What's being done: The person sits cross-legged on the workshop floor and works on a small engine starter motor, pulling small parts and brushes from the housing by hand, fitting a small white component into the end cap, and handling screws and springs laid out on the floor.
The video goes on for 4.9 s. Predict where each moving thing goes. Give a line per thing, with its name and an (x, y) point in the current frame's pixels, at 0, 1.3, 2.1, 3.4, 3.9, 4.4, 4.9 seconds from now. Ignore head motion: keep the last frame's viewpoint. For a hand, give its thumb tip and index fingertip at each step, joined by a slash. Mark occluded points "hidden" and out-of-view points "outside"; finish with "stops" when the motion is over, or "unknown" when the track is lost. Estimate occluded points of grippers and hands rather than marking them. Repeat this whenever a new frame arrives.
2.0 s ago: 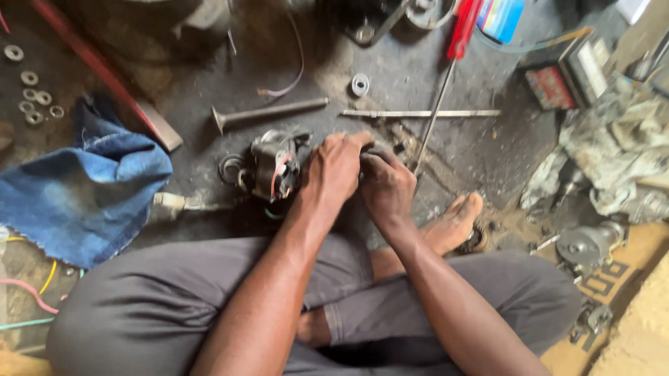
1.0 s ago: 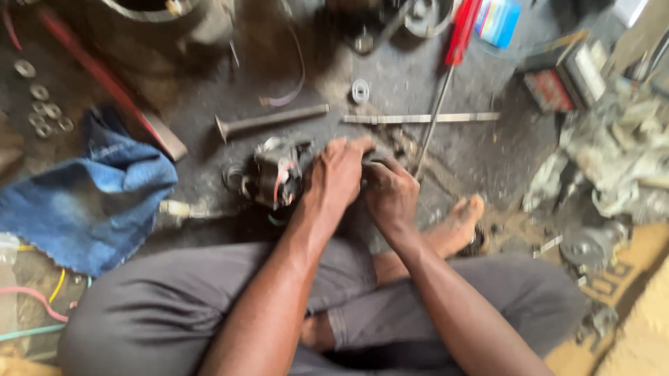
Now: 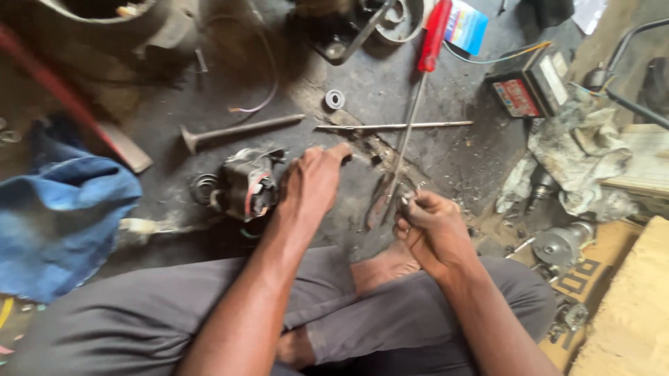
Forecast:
starter motor end cap with red seal and cable: (249, 186) hidden (260, 179) (373, 220) (382, 225) stops
small carbon brush with wire terminal: (406, 201) (477, 214) (437, 205) (394, 218) (407, 226) (397, 241) (400, 227)
left hand: (326, 166)/(347, 152) (333, 171)/(343, 115) (267, 212)/(253, 151) (380, 241)/(374, 184) (408, 255)/(380, 189) (385, 241)/(388, 188) (384, 240)/(388, 188)
right hand: (406, 203)/(406, 202) (483, 218)/(474, 210) (447, 215)/(447, 201) (395, 222)/(411, 218) (412, 222)/(420, 216) (406, 235)/(409, 230) (403, 232)/(414, 223)

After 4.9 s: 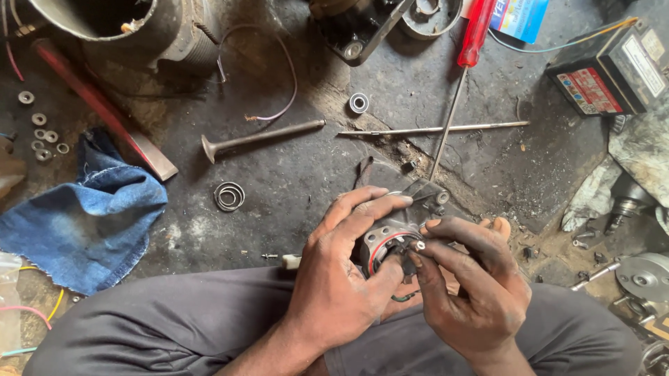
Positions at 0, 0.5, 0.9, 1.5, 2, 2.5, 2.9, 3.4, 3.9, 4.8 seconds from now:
left hand: (391, 260)/(398, 201) (392, 260)/(402, 201) (399, 256)/(400, 199) (381, 247)/(392, 199) (384, 244)/(387, 209) (384, 247)/(388, 211) (392, 261)/(384, 217) (381, 249)/(379, 217) (381, 249)/(378, 219) (388, 250)/(385, 219)
right hand: (419, 252)/(431, 243) (424, 250)/(430, 242) (417, 254)/(428, 243) (415, 250)/(420, 236) (418, 245)/(425, 232) (414, 243)/(428, 232) (409, 245)/(421, 235) (406, 247)/(418, 238) (408, 248)/(415, 241) (423, 239)/(429, 228)

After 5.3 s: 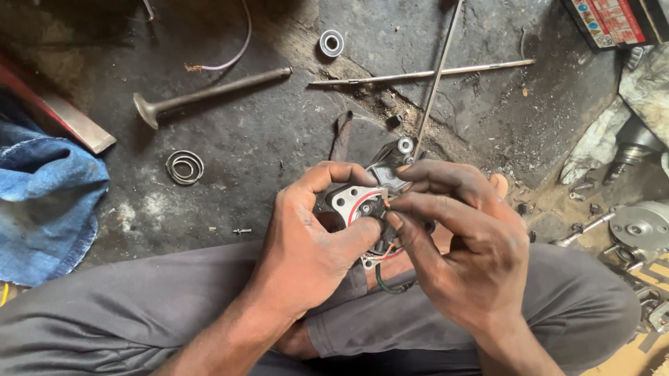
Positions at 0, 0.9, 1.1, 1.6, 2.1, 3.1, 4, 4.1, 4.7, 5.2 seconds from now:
starter motor end cap with red seal and cable: (374, 217) (380, 223) (383, 226) (388, 234) (376, 216) (339, 186) (290, 176) (292, 177) (276, 177) (276, 177)
small carbon brush with wire terminal: (389, 207) hidden hidden hidden (395, 211) (436, 237) (509, 183) (482, 184) (423, 154) (454, 147)
dark folded sandpaper strip: (342, 138) (342, 138) (342, 138) (342, 138) (342, 138) (342, 138) (342, 138) (342, 138) (355, 152) (365, 163)
left hand: (371, 224)/(370, 190) (376, 225)/(377, 190) (378, 228)/(379, 188) (381, 231)/(382, 186) (375, 229)/(374, 193) (332, 198)/(334, 163) (289, 190)/(273, 126) (298, 191)/(284, 127) (354, 117)/(336, 110) (371, 142)/(359, 130)
right hand: (397, 218)/(398, 199) (413, 207)/(407, 192) (429, 212)/(430, 192) (465, 226)/(469, 200) (403, 222)/(405, 203) (442, 237)/(453, 223) (523, 185)/(534, 170) (493, 186)/(500, 174) (423, 160)/(424, 152) (454, 159)/(456, 148)

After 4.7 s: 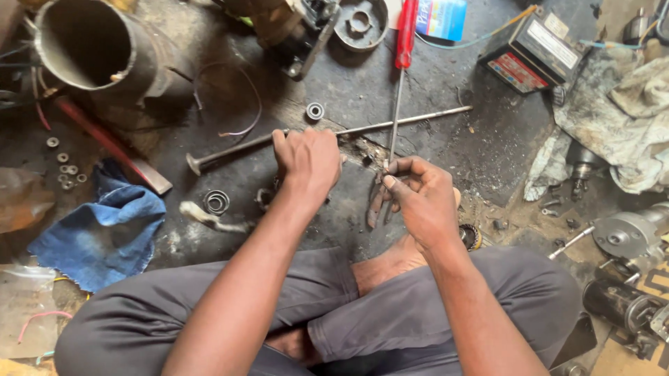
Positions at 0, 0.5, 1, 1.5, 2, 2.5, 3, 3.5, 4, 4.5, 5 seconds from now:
small carbon brush with wire terminal: (385, 175) (400, 167) (363, 176) (335, 176) (337, 185) (342, 188) (345, 182) (350, 178) (338, 180) (335, 183) (343, 184)
left hand: (339, 158)/(326, 154) (352, 173)/(344, 166) (337, 212)/(332, 206) (340, 225)/(337, 190) (350, 233)/(350, 223) (344, 237)/(345, 235) (321, 183)/(333, 158) (343, 228)/(338, 210) (357, 251)/(357, 250) (354, 247)/(351, 242) (355, 250)/(353, 240)
right hand: (385, 180)/(385, 174) (402, 175)/(402, 167) (367, 184)/(366, 178) (349, 176)/(342, 170) (343, 185)/(341, 165) (341, 190)/(336, 179) (352, 188)/(352, 173) (351, 182)/(352, 172) (349, 179)/(340, 174) (345, 190)/(336, 179) (350, 177)/(345, 174)

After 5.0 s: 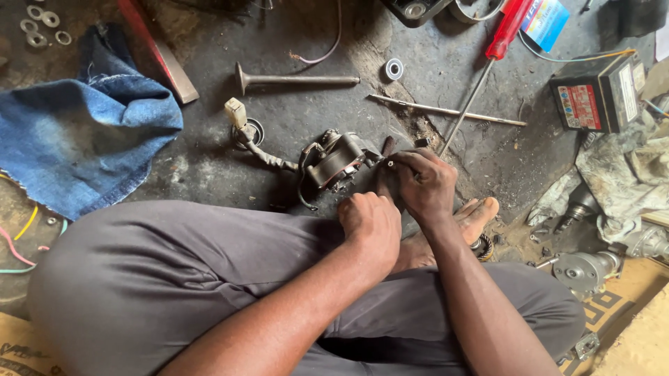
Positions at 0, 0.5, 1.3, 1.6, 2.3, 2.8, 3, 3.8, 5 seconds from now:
right hand: (399, 159)/(395, 154) (390, 161)/(392, 147) (394, 161)/(394, 152) (393, 153)/(396, 147) (388, 154)/(393, 147) (385, 151)/(389, 145) (386, 154)/(390, 146) (385, 149)/(387, 140) (387, 149)/(389, 138)

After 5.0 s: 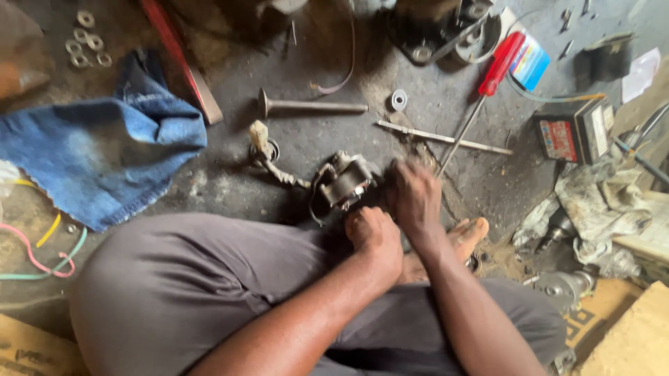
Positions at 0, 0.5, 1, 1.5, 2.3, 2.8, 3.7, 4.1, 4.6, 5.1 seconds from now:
small carbon brush with wire terminal: hidden hidden hidden hidden hidden (444, 157) (421, 206) (417, 195) (398, 175) (404, 169)
dark folded sandpaper strip: hidden hidden hidden hidden hidden (373, 191) (376, 180) (376, 178) stops
left hand: (374, 259)/(374, 245) (374, 252)/(376, 242) (370, 252)/(372, 243) (365, 228)/(364, 235) (364, 223)/(359, 228) (363, 231)/(359, 231) (363, 225)/(371, 187) (366, 225)/(372, 184) (367, 232)/(365, 216) (368, 233)/(362, 225)
right hand: (389, 176)/(391, 167) (392, 174)/(393, 169) (393, 174)/(393, 167) (385, 177)/(392, 153) (403, 170)/(409, 149) (444, 161)/(443, 156) (424, 214)/(425, 204) (423, 207)/(426, 198) (405, 177)/(405, 168) (405, 174)/(403, 167)

